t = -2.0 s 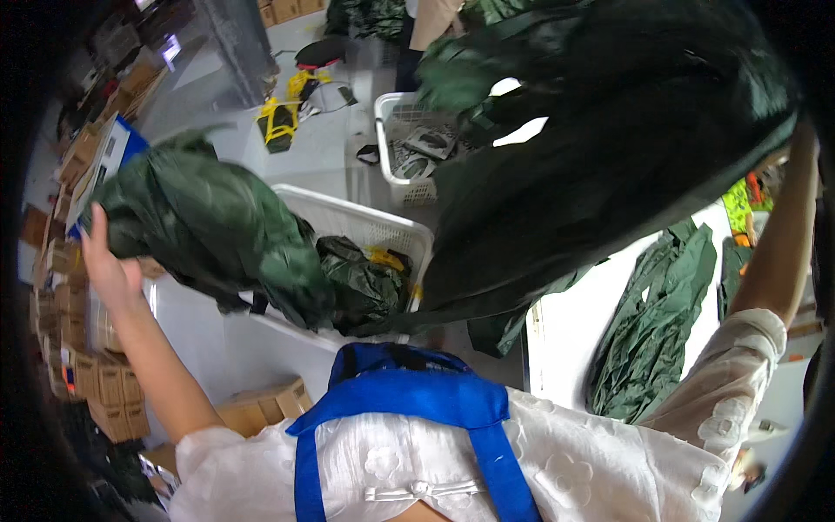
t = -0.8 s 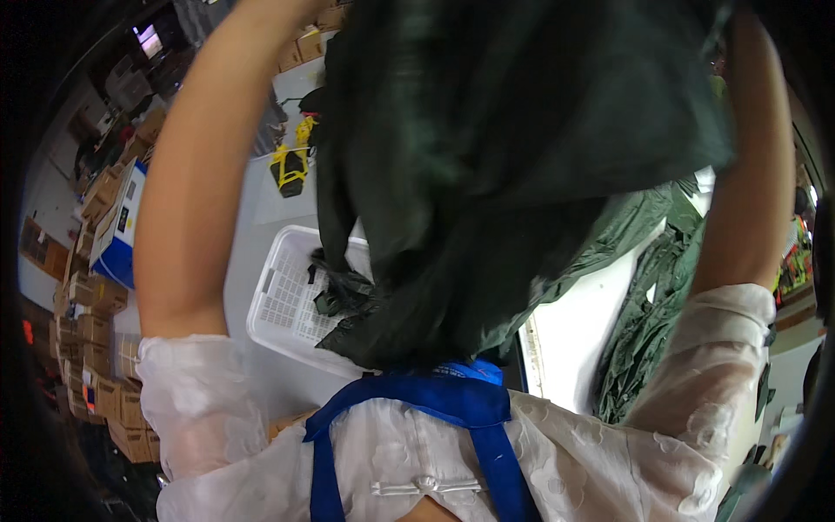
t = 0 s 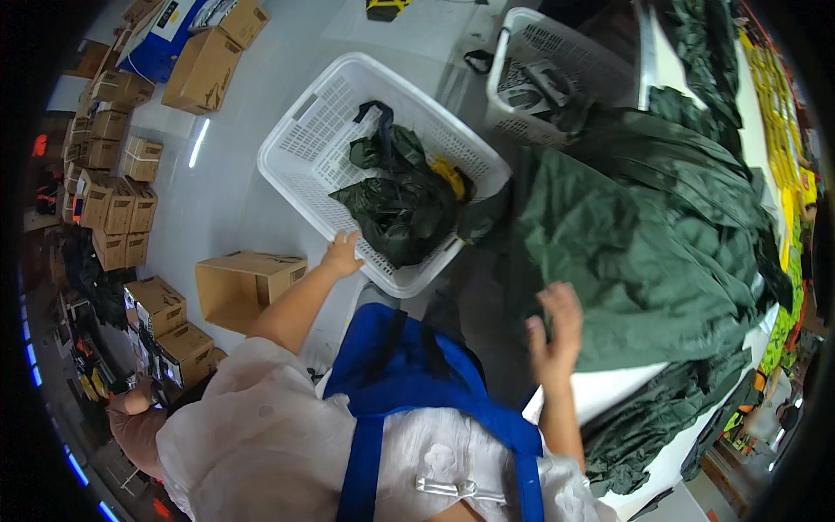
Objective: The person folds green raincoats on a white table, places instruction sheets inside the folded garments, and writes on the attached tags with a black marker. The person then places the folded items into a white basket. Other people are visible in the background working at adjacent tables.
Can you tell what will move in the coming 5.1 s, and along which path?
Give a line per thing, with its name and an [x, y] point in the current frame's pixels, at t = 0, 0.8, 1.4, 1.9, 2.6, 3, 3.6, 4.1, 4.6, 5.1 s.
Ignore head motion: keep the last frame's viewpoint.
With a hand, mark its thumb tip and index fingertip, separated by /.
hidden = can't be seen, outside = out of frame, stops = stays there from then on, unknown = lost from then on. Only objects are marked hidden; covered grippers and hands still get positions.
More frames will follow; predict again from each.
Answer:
dark green raincoat: [402, 202] [390, 221] [678, 201] [625, 255] [677, 361] stops
dark green raincoat: [659, 418] [659, 418] [659, 418] [659, 418] [659, 418] [659, 418] [659, 418] [670, 405] [656, 420] [656, 420]
small crumpled green garment: hidden hidden [369, 187] [369, 187] [360, 115] [397, 169] [419, 213] stops
stack of green pouches with sheets: hidden hidden hidden hidden [547, 509] [547, 509] [547, 509] [556, 505] [554, 498] [564, 492]
left hand: [365, 262]/[358, 230] [402, 314]/[408, 305] [351, 258]/[362, 234] [401, 260]/[403, 237] [399, 228]/[406, 213] [378, 206]/[379, 194] [536, 446]/[573, 447] [634, 352]/[648, 359] [536, 477]/[561, 474] [524, 476]/[538, 485]
right hand: [539, 322]/[547, 300] [448, 234]/[440, 250] unknown

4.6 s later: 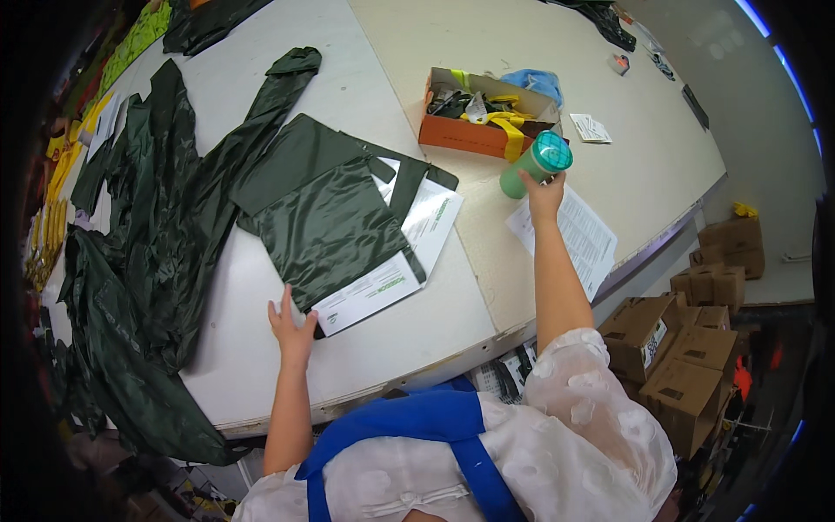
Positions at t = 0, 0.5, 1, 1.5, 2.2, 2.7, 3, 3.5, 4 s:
stack of green pouches with sheets: [337, 222] [331, 203] [329, 195] [314, 209] [321, 210] [351, 232] [360, 241] [351, 197] [351, 197]
green bottle with teal lid: [535, 164] [604, 132] [586, 127] [593, 132] stops
black marker: hidden hidden hidden hidden [383, 155] [434, 208] [449, 213] [417, 223] [382, 288]
left hand: [317, 315]/[288, 286] [344, 302]/[343, 264] [360, 255]/[345, 212] [384, 285]/[379, 248] [286, 242]/[271, 242] [322, 276]/[295, 250] [330, 291]/[302, 284] [341, 264]/[311, 232] [357, 324]/[356, 318]
right hand: [520, 172]/[559, 162] [593, 133]/[618, 134] [584, 120]/[601, 116] [464, 97]/[452, 94] [376, 181]/[384, 161] [424, 241]/[425, 216] [431, 244]/[441, 213] [403, 230]/[399, 217] [367, 291]/[367, 297]

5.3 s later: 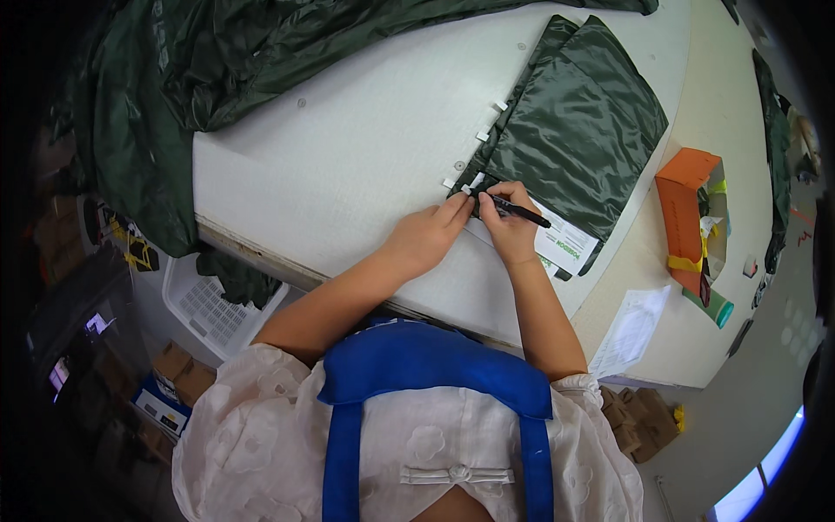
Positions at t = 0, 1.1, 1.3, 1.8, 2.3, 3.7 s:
black marker: [517, 211] [499, 197] [519, 196] [535, 147] [564, 128] [550, 123]
left hand: [452, 227]/[469, 204] [434, 221]/[449, 194] [436, 218]/[450, 192] [463, 172]/[474, 143] [471, 148]/[495, 119] [477, 142]/[493, 117]
right hand: [482, 197]/[490, 194] [464, 189]/[472, 187] [477, 180]/[486, 180] [498, 137]/[507, 140] [526, 112]/[534, 116] [518, 110]/[527, 115]

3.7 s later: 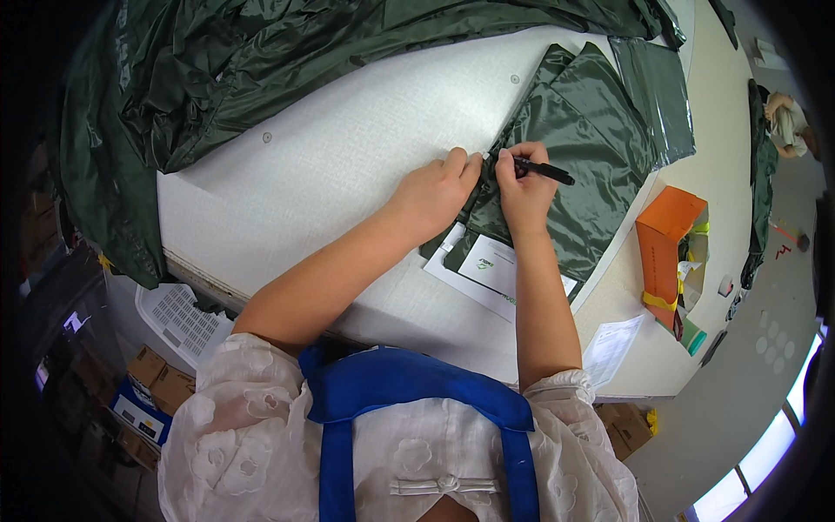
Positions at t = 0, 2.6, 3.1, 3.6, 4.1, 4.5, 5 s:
black marker: [538, 168] [574, 386] [570, 386] [617, 420] [593, 423] [520, 375] [428, 337]
flat green pouch: [656, 99] [315, 264] [346, 277] [356, 280] [357, 270] [301, 284] [288, 269]
printed instruction sheet: [609, 351] [600, 347] [593, 344] [655, 381] [570, 338] [450, 313] [396, 292]
left hand: [457, 185]/[476, 157] [246, 253]/[264, 246] [244, 252]/[260, 249] [283, 278]/[265, 264] [344, 280]/[334, 276] [317, 291]/[310, 288] [326, 298]/[322, 294]
right hand: [504, 152]/[513, 158] [577, 374]/[578, 390] [569, 383]/[567, 389] [617, 417]/[621, 417] [598, 419]/[608, 412] [523, 366]/[530, 357] [411, 338]/[431, 325]

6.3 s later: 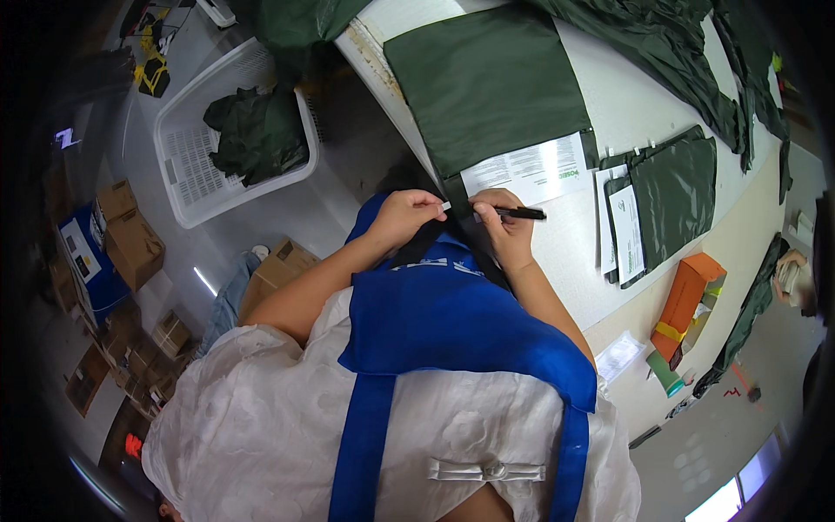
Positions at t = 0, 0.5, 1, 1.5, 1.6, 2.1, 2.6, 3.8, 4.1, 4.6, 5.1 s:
black marker: [514, 213] [497, 214] [491, 213] [571, 127] [572, 133] [657, 273] [559, 360] [424, 439] [428, 443] [452, 445] [494, 358]
flat green pouch: [489, 94] [490, 95] [490, 95] [473, 89] [465, 87] [648, 147] [673, 195] stops
printed instruction sheet: [526, 171] [526, 171] [526, 171] [494, 181] [481, 183] [590, 215] [624, 223] [624, 223] [624, 223] [624, 223] hidden
white basket with packaged raincoats: [530, 379] [530, 379] [530, 379] [530, 379] [530, 379] [530, 379] [530, 379] [474, 337] [467, 315] stops
left hand: [441, 207]/[443, 208] [442, 208]/[447, 208] [442, 206]/[446, 208] [427, 170]/[418, 167] [426, 173]/[419, 155] [573, 155]/[579, 126] [567, 285]/[561, 288] [533, 326]/[562, 338] [532, 313]/[562, 311] [546, 407]/[561, 415] [586, 402]/[597, 396]
right hand: [472, 209]/[472, 203] [459, 212]/[466, 205] [460, 212]/[467, 205] [563, 127]/[586, 116] [558, 136]/[579, 122] [660, 262]/[667, 270] [569, 351]/[576, 350] [436, 434]/[439, 435] [433, 438]/[437, 440] [458, 441]/[462, 441] [493, 362]/[499, 357]

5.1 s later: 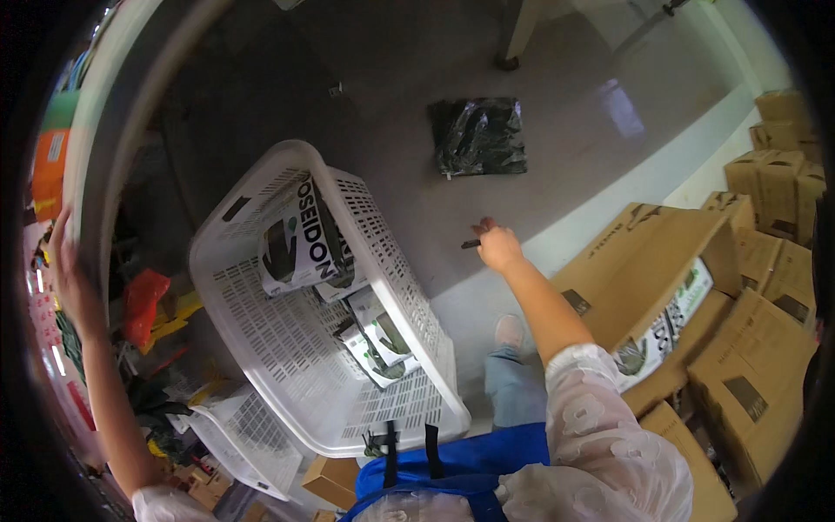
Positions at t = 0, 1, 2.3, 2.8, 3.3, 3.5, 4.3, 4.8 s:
black marker: [472, 244] hidden hidden [91, 264] [107, 259] [130, 256] hidden [74, 256]
flat green pouch: [479, 136] outside [70, 387] [84, 344] [84, 339] [83, 339] stops
printed instruction sheet: [75, 246] [75, 246] [75, 246] [105, 206] [119, 196] [139, 183] [69, 270] [111, 235]
left hand: [68, 241]/[66, 209] outside/[137, 506] [103, 418]/[104, 418] [115, 392]/[122, 398] [103, 360]/[99, 349] [100, 358]/[96, 347] [90, 352]/[89, 350] [91, 354]/[91, 353]

